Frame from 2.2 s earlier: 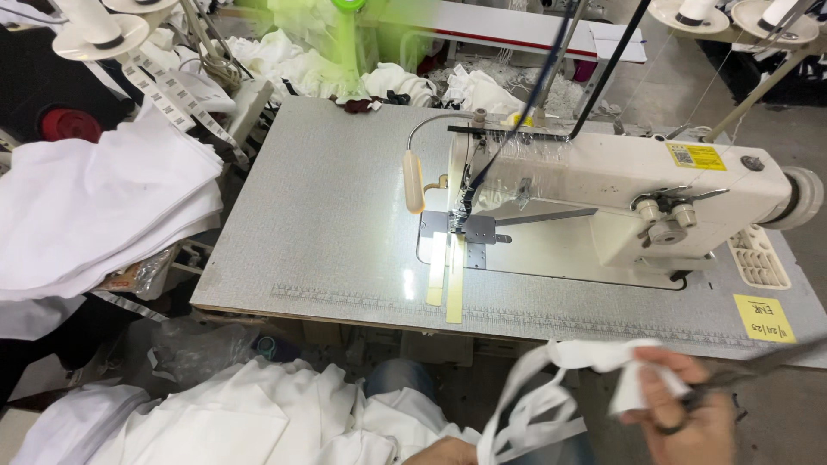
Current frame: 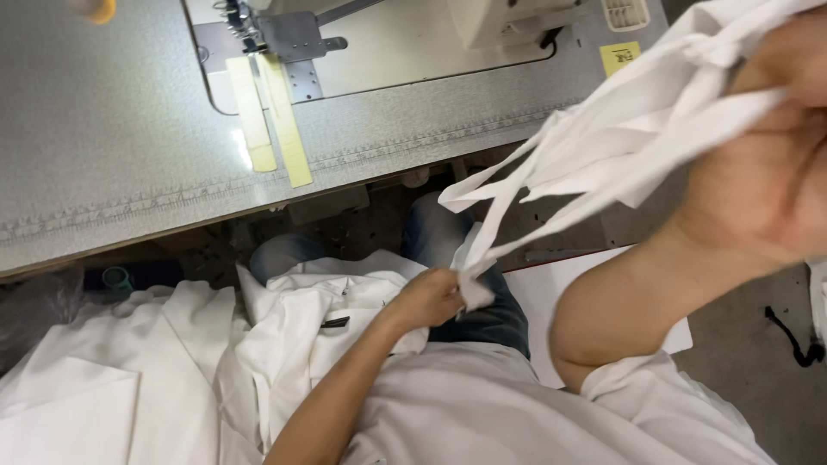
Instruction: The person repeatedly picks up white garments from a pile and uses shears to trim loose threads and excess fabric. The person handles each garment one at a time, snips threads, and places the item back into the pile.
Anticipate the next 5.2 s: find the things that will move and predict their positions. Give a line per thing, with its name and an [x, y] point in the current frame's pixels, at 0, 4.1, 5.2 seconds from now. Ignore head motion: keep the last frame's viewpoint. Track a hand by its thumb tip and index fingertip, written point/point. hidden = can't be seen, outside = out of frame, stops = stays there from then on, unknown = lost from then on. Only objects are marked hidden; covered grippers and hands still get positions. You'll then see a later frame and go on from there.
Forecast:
bunch of white fabric strips: [627, 129] hidden [566, 61]
white garment with black label: [323, 323] outside [275, 340]
left hand: [470, 303]/[475, 309] outside [249, 314]/[258, 310]
right hand: [783, 46]/outside [557, 211]/[540, 215] [331, 304]/[323, 283]

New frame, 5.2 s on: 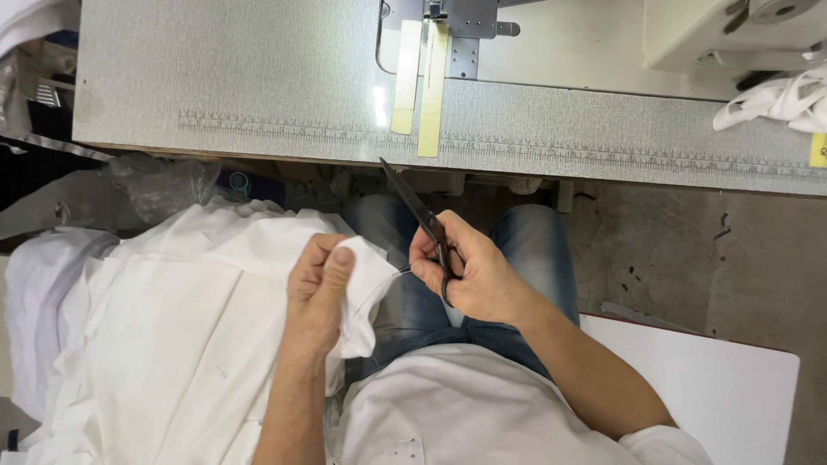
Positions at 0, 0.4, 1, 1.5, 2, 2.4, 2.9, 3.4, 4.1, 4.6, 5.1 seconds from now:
black shears: [429, 227] [436, 231] [486, 292] [459, 305] [460, 309] [457, 305] [457, 311] [471, 285] [586, 272] [797, 252] [757, 227]
white garment with black label: [355, 287] [360, 295] [356, 278] [358, 273] [359, 273] [360, 272] [360, 272] [363, 270] [398, 259] [403, 257] [407, 256]
left hand: [345, 256]/[352, 255] [411, 297]/[404, 284] [404, 288]/[401, 288] [420, 288]/[415, 287] [421, 286]/[417, 284] [423, 285]/[420, 282] [424, 288]/[421, 284] [428, 293]/[427, 292] [441, 303]/[437, 311] unknown
right hand: [415, 276]/[414, 253] [425, 279]/[423, 255] [493, 351]/[467, 274] [482, 368]/[446, 296] [477, 367]/[440, 293] [472, 369]/[440, 289] [468, 380]/[444, 299] [463, 349]/[463, 280] [547, 266]/[554, 263] [742, 229]/[781, 242] [714, 214]/[754, 229]

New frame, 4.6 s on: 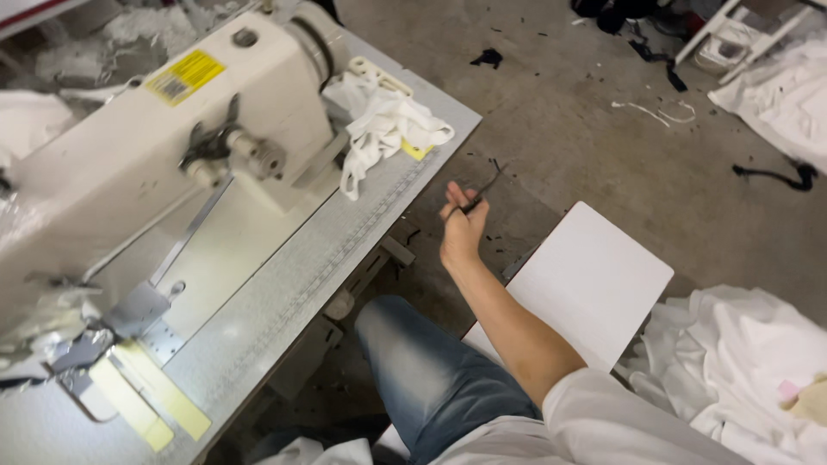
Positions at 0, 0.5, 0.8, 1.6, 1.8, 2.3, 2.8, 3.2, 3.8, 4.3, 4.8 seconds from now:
black shears: [478, 196] [446, 209] [447, 200] [440, 201] [443, 201] [311, 427] [273, 261] [267, 271] [259, 268] stops
white garment with black label: outside outside outside outside outside outside [265, 391] [270, 369] stops
right hand: [444, 216]/[468, 198] [424, 226]/[446, 211] [425, 220]/[446, 208] [423, 225]/[444, 207] [424, 226]/[444, 208] outside/[295, 434] [266, 305]/[261, 279] [275, 309]/[263, 281] [271, 311]/[256, 282] [266, 314]/[250, 288] [265, 311]/[255, 281]

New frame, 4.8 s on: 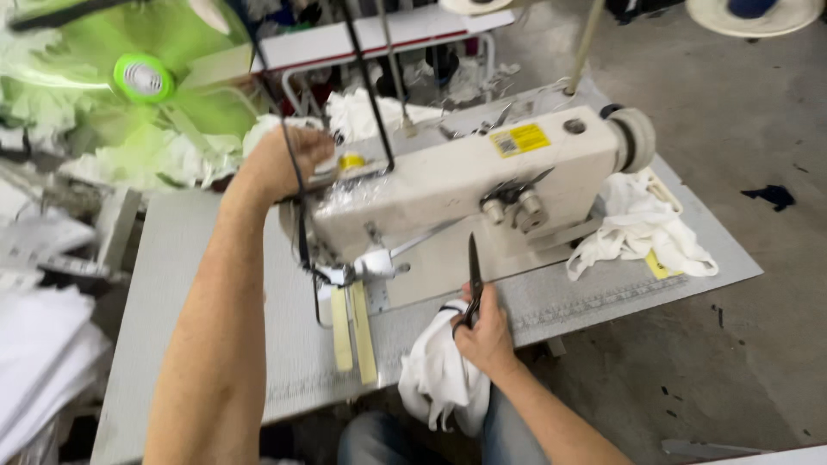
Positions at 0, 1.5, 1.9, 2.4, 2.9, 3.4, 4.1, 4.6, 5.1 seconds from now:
black shears: [474, 284] [612, 299] [469, 387] [410, 449] [420, 448] [429, 446] outside stops
white garment with black label: [443, 368] [500, 393] outside outside outside outside outside stops
left hand: [340, 158]/[338, 155] outside outside outside outside outside outside outside outside
right hand: [461, 322]/[469, 295] [571, 314]/[577, 289] [451, 441]/[452, 390] outside outside outside outside outside outside

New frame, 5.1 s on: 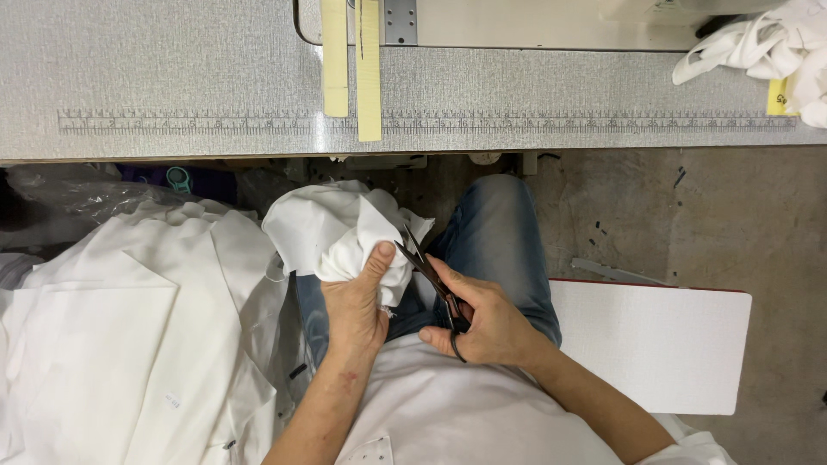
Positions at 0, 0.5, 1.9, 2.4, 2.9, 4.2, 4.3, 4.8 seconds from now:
black shears: [438, 283] [433, 281] [467, 259] [461, 243] [712, 214] [746, 458] [651, 415] [620, 363]
white garment with black label: [342, 239] [342, 237] [349, 241] [357, 251] [472, 268] outside [768, 346] [704, 330]
left hand: [392, 243]/[376, 241] [397, 244]/[380, 242] [404, 249]/[386, 242] [424, 265]/[404, 257] [425, 311]/[413, 255] [575, 307]/[610, 309] [550, 301]/[582, 297] [491, 270]/[505, 254]
right hand: [420, 343]/[428, 260] [416, 339]/[423, 259] [437, 292]/[453, 243] [428, 281]/[449, 238] [648, 243]/[676, 225] outside [621, 442]/[628, 420] [596, 368]/[610, 378]

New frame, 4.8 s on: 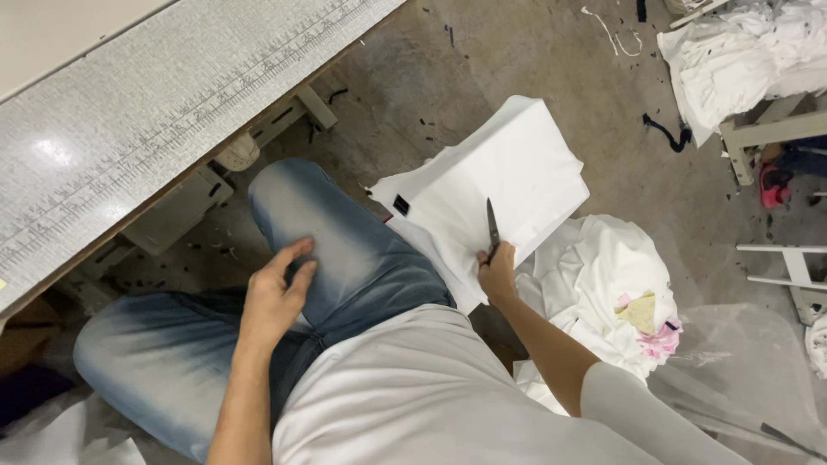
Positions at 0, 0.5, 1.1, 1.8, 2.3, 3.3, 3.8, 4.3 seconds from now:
black shears: [494, 235] [514, 280] [447, 183] [267, 239] [263, 231] [252, 321] [217, 322] [230, 340]
white garment with black label: [488, 194] [483, 207] [386, 298] stops
left hand: [314, 272]/[315, 247] [286, 289]/[286, 273] [245, 378]/[239, 353] outside outside outside [178, 436]/[170, 434] [192, 410]/[192, 398]
right hand: [481, 254]/[496, 252] [505, 305]/[514, 300] [435, 198]/[445, 192] [272, 274]/[267, 253] [274, 255]/[269, 241] [287, 368]/[240, 334] [241, 386]/[212, 356] [296, 389]/[218, 339]

